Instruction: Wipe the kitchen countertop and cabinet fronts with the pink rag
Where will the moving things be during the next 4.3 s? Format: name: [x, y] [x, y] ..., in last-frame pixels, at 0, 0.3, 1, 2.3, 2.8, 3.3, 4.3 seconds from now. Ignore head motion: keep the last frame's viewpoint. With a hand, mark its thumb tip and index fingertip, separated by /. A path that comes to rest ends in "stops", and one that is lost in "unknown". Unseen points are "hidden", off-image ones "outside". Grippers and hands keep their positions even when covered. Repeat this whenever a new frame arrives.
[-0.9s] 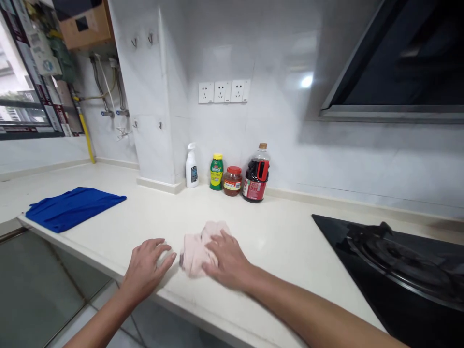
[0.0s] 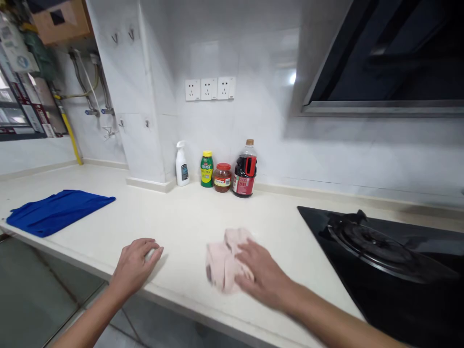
pink rag: [228, 259] [283, 274] [300, 226] [333, 336] outside [358, 277] [278, 241]
right hand: [241, 277]/[237, 260] [302, 292]/[291, 277] [304, 235]/[307, 231] outside outside [371, 293]/[371, 283] [282, 253]/[285, 244]

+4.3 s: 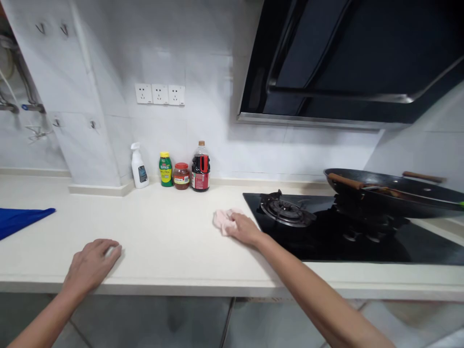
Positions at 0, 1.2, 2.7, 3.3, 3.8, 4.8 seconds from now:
pink rag: [226, 221] [366, 264] [235, 206] [138, 208] [123, 258] [181, 211]
right hand: [229, 229]/[231, 222] [361, 261]/[367, 258] [224, 202]/[229, 201] [124, 214]/[127, 209] [110, 280]/[101, 256] unknown

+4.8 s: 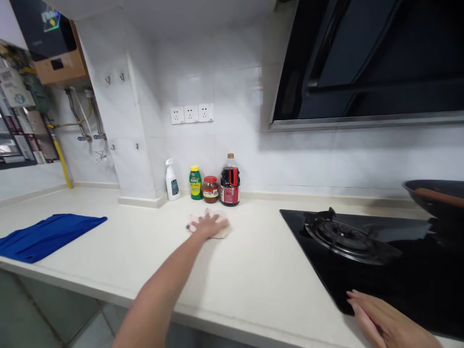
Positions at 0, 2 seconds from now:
pink rag: [210, 226] [285, 222]
left hand: [229, 221]/[219, 216] [300, 220]/[292, 214]

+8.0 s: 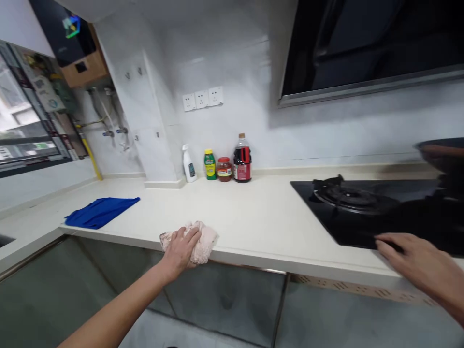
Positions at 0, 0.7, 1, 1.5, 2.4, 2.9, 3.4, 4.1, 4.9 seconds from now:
pink rag: [191, 242] [329, 256] [325, 254] [309, 254] [354, 256] [300, 231] [286, 210] [208, 209] [250, 220]
left hand: [191, 265]/[201, 235] [368, 289]/[368, 258] [335, 289]/[339, 247] [231, 250]/[238, 233] [228, 250]/[230, 231] [229, 251]/[230, 233] [228, 257]/[230, 235] [227, 248]/[222, 226] [218, 227]/[217, 218]
right hand: [382, 242]/[374, 243] [388, 234]/[377, 235] [338, 260]/[332, 239] [312, 274]/[311, 254] [355, 282]/[344, 252] [300, 249]/[297, 222] [280, 210]/[284, 204] [201, 215]/[203, 206] [245, 227]/[248, 217]

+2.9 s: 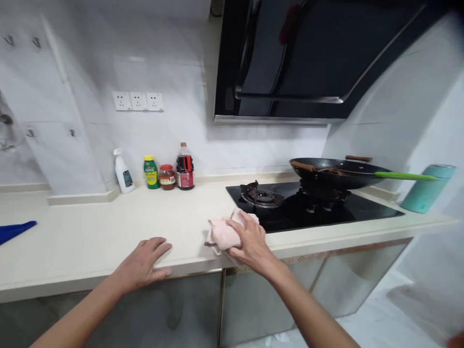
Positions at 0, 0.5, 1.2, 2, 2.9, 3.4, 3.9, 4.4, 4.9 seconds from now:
pink rag: [231, 233] [223, 216] [147, 225] [192, 230] [218, 252] [171, 270] [261, 254] [190, 296] [237, 243]
left hand: [168, 269]/[171, 248] [167, 277]/[170, 250] [165, 267]/[161, 243] [156, 246]/[155, 235] [158, 242]/[159, 244] [152, 239]/[153, 246] [156, 240]/[156, 244] stops
right hand: [230, 249]/[227, 225] [217, 216]/[220, 210] [137, 235]/[140, 223] [186, 238]/[190, 227] [213, 269]/[216, 256] [183, 276]/[175, 274] [266, 267]/[262, 262] [201, 304]/[202, 289] [258, 229]/[260, 223]

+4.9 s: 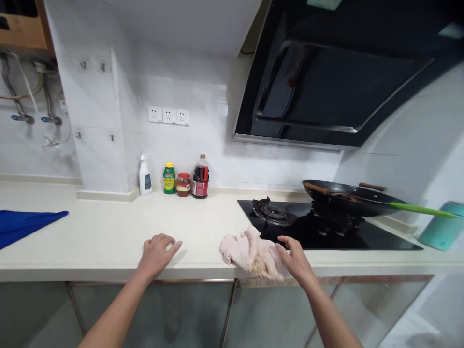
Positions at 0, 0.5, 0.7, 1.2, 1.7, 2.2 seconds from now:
pink rag: [252, 254] [221, 243] [187, 254] [243, 266] [271, 265] [217, 239]
right hand: [276, 242]/[276, 237] [209, 248]/[215, 236] [172, 277]/[176, 248] [247, 280]/[242, 273] [267, 279]/[262, 262] [217, 239]/[220, 229]

